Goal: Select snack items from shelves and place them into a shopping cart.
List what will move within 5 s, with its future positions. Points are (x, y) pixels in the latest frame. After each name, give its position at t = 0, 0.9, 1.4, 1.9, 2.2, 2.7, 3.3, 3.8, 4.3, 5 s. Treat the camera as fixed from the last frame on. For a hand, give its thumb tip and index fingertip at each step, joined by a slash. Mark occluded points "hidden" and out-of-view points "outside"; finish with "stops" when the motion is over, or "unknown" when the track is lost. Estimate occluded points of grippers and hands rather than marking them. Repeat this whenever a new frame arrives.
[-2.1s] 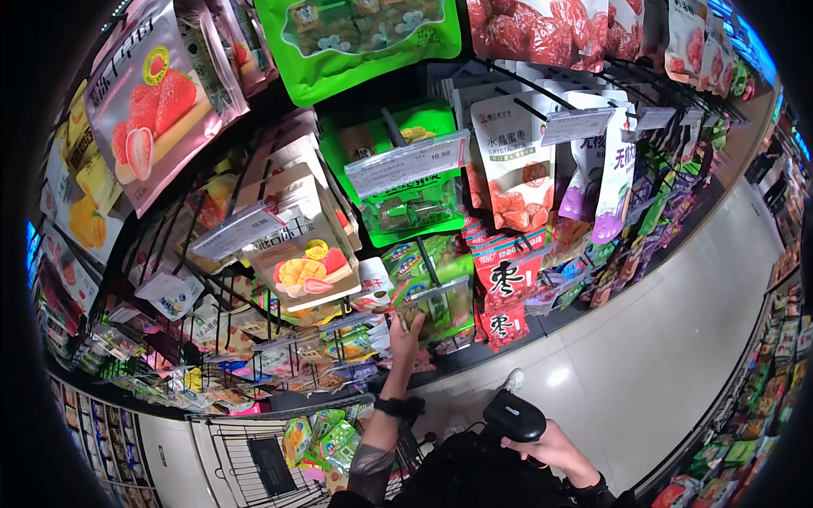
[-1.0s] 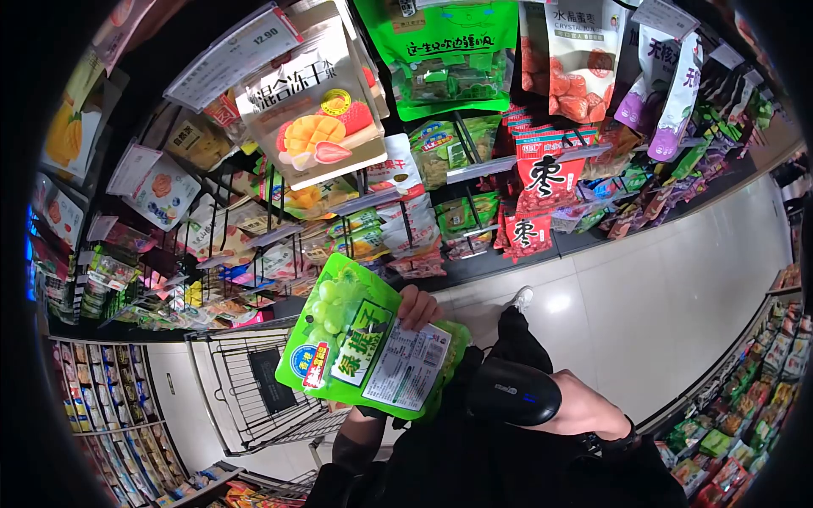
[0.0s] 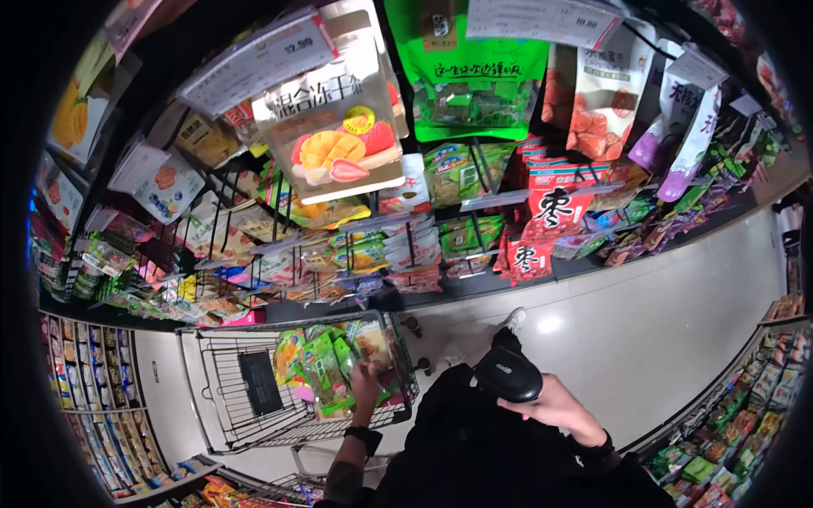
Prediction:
black handheld barcode scanner: (508, 375) (650, 318) (669, 302) (682, 298) (681, 299) (685, 300) (693, 300) (702, 322) (689, 310) (677, 300)
wire shopping cart: (302, 381) (335, 381) (391, 381) (428, 384) (577, 369) stops
green raisin bag: (329, 370) (466, 379) stops
red jujube date bag: (559, 203) (559, 203) (559, 203) (559, 203) (559, 203) (565, 209) (592, 309) (650, 319) (546, 350) (545, 363)
left hand: (372, 365)/(368, 364) (416, 374)/(404, 368) (468, 374)/(460, 374) (495, 363)/(486, 359) (551, 236)/(533, 228) (541, 216)/(545, 222) (582, 284)/(589, 289) (650, 278)/(655, 286) (530, 324)/(542, 317) (509, 303)/(492, 294)
right hand: (502, 405)/(504, 389) (650, 342)/(649, 340) (674, 325)/(667, 322) (687, 319)/(679, 315) (685, 320)/(676, 317) (689, 321)/(680, 317) (698, 320)/(689, 315) (709, 342)/(696, 326) (695, 333)/(684, 322) (682, 321)/(676, 324)

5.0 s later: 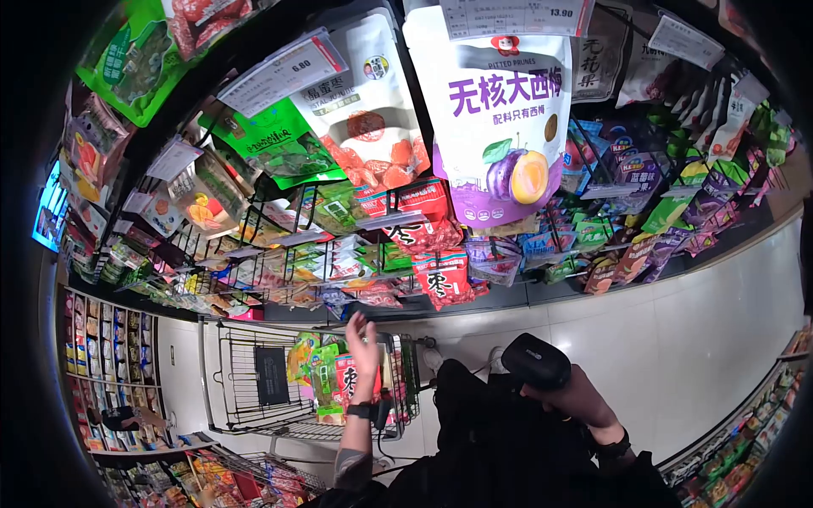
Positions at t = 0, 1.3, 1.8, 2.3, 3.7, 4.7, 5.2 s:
black handheld barcode scanner: (535, 361) (545, 360) (528, 406) (531, 400) (521, 374) (521, 366) (558, 363)
red jujube date bag: (414, 222) (374, 331) (370, 351) (361, 356) (365, 367) (325, 357) (325, 357)
left hand: (371, 324)/(357, 314) (384, 301)/(391, 305) (391, 313)/(395, 320) (371, 317)/(378, 321) (386, 401)/(371, 370) (395, 259)/(377, 248) (400, 225)/(399, 221)
right hand: (527, 391)/(531, 390) (536, 389)/(541, 385) (526, 440)/(521, 413) (524, 433)/(522, 403) (514, 406)/(519, 390) (513, 397)/(520, 386) (547, 397)/(549, 389)

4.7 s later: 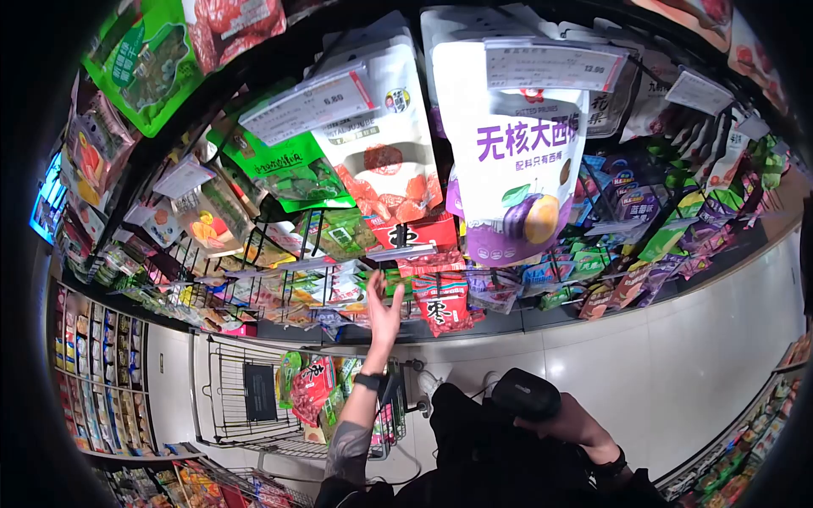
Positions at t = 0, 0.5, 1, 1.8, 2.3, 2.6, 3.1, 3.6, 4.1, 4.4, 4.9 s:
black handheld barcode scanner: (525, 395) (561, 392) (555, 394) (545, 439) (553, 411) (551, 399) (549, 397) (566, 397) (585, 399) (585, 399) (590, 393)
red jujube date bag: (414, 237) (418, 253) (434, 352) (522, 412) (356, 396) (323, 407) (369, 388) stops
yellow and white dried mango bag: hidden hidden hidden hidden hidden hidden hidden (514, 251) (526, 248) (526, 255) (463, 354)
left hand: (400, 288)/(382, 276) (405, 255)/(404, 250) (399, 323)/(410, 324) (410, 363)/(407, 373) (312, 378)/(323, 378) (287, 412)/(297, 417) (387, 393)/(371, 386) (483, 258)/(465, 243) (496, 249)/(479, 242) (493, 255)/(481, 245) (455, 327)/(465, 330)
right hand: (517, 424)/(523, 414) (550, 424)/(551, 416) (549, 422)/(551, 414) (543, 471)/(536, 447) (549, 444)/(545, 419) (546, 430)/(543, 416) (543, 426)/(545, 416) (556, 425)/(560, 423) (577, 422)/(574, 420) (575, 426)/(574, 422) (578, 419)/(579, 417)

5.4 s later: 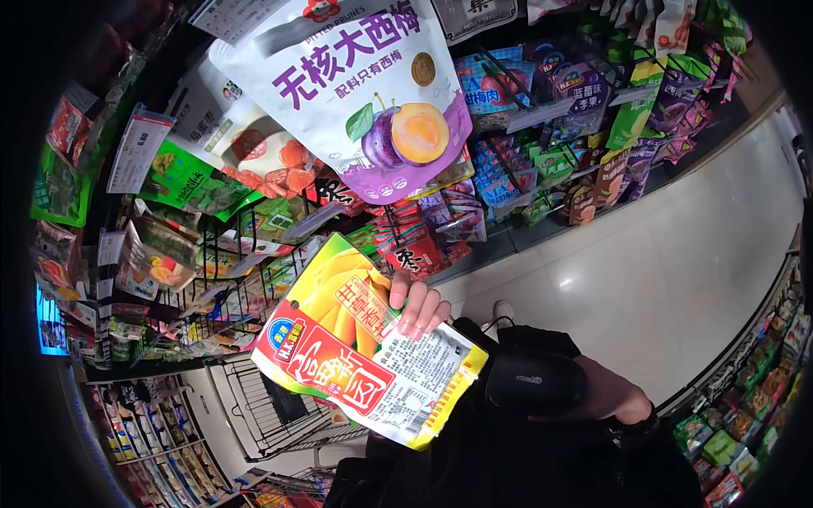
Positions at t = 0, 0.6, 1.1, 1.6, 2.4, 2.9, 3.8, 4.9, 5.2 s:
black handheld barcode scanner: (533, 384) (527, 415) (529, 402) (535, 356) (556, 350) (555, 349) (562, 337) (510, 352) (496, 346)
yellow and white dried mango bag: (366, 343) (360, 337) (347, 343) (337, 376) (364, 387) (364, 387) (364, 387) hidden hidden
yellow and pink dried fruit bag: hidden hidden hidden (459, 166) (459, 166) (456, 161) (431, 292) (349, 357) (342, 382)
left hand: (381, 297)/(393, 308) (348, 274)/(358, 274) (330, 290)/(345, 289) (312, 381)/(304, 385) (404, 178)/(394, 173) (408, 177)/(396, 173) (390, 270)/(406, 260) (321, 338)/(328, 329) (361, 420)/(347, 411)
right hand: (535, 421)/(525, 384) (546, 445)/(525, 416) (546, 434)/(526, 403) (535, 395)/(530, 371) (548, 389)/(549, 364) (548, 387)/(547, 366) (555, 375)/(557, 358) (508, 384)/(504, 353) (494, 380)/(496, 353)

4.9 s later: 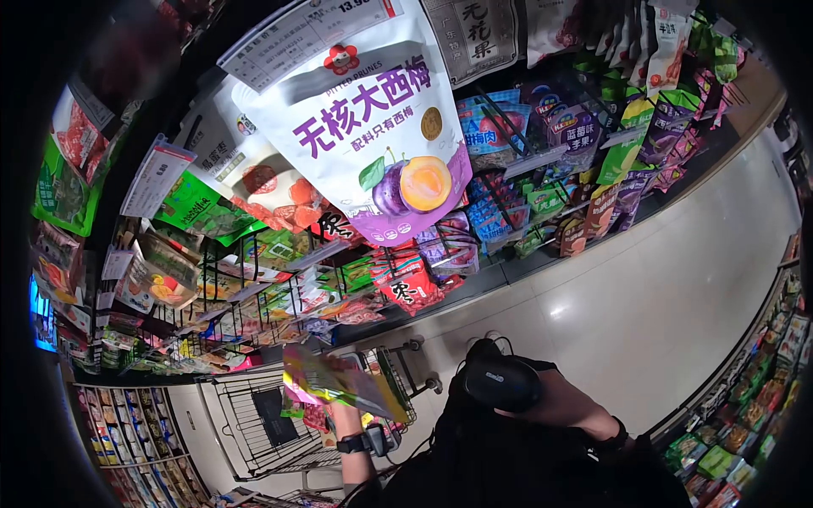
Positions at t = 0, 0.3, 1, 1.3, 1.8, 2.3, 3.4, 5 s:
black handheld barcode scanner: (502, 382) (489, 377) (544, 378) (536, 385) (584, 386) (637, 378) (655, 337) hidden
wire shopping cart: (307, 413) (307, 413) (294, 411) (298, 407) (325, 422) (388, 429) (470, 397) (470, 397)
yellow and pink dried fruit bag: (343, 384) (330, 407) (462, 375) stops
left hand: (319, 365)/(326, 357) (353, 445)/(339, 436) (382, 390)/(374, 388) (377, 385)/(376, 388) (404, 389)/(401, 393) (467, 398)/(451, 393) (547, 310)/(538, 315) unknown
right hand: (500, 412)/(497, 384) (487, 408)/(489, 383) (533, 396)/(548, 385) (545, 410)/(557, 399) (595, 405)/(604, 393) (631, 391)/(635, 385) (650, 348)/(651, 351) unknown

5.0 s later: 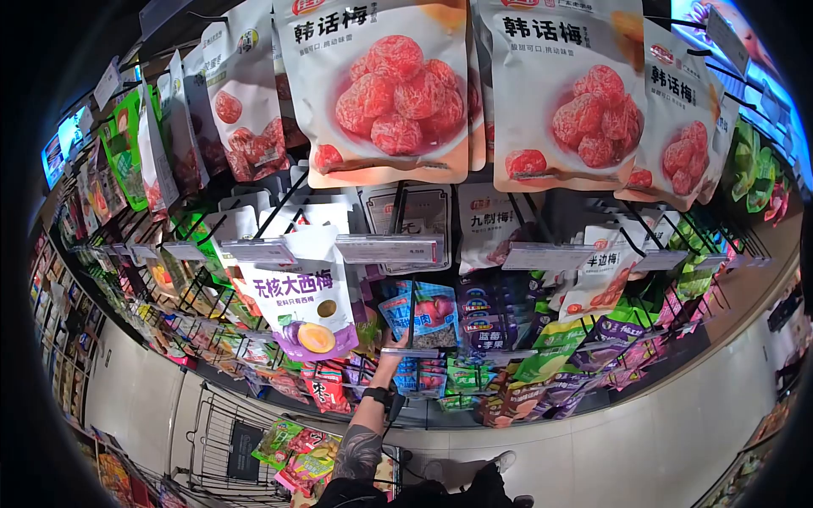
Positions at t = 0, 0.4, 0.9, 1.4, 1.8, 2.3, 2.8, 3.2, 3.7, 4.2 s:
black handheld barcode scanner: hidden (520, 500) (519, 482) (485, 472) (463, 491) (463, 484) (483, 469) (486, 468) (501, 468) (513, 470)
blue dried plum bag: hidden (412, 356) (409, 408) (379, 428) (389, 413) (385, 414) (334, 463) (352, 460) stops

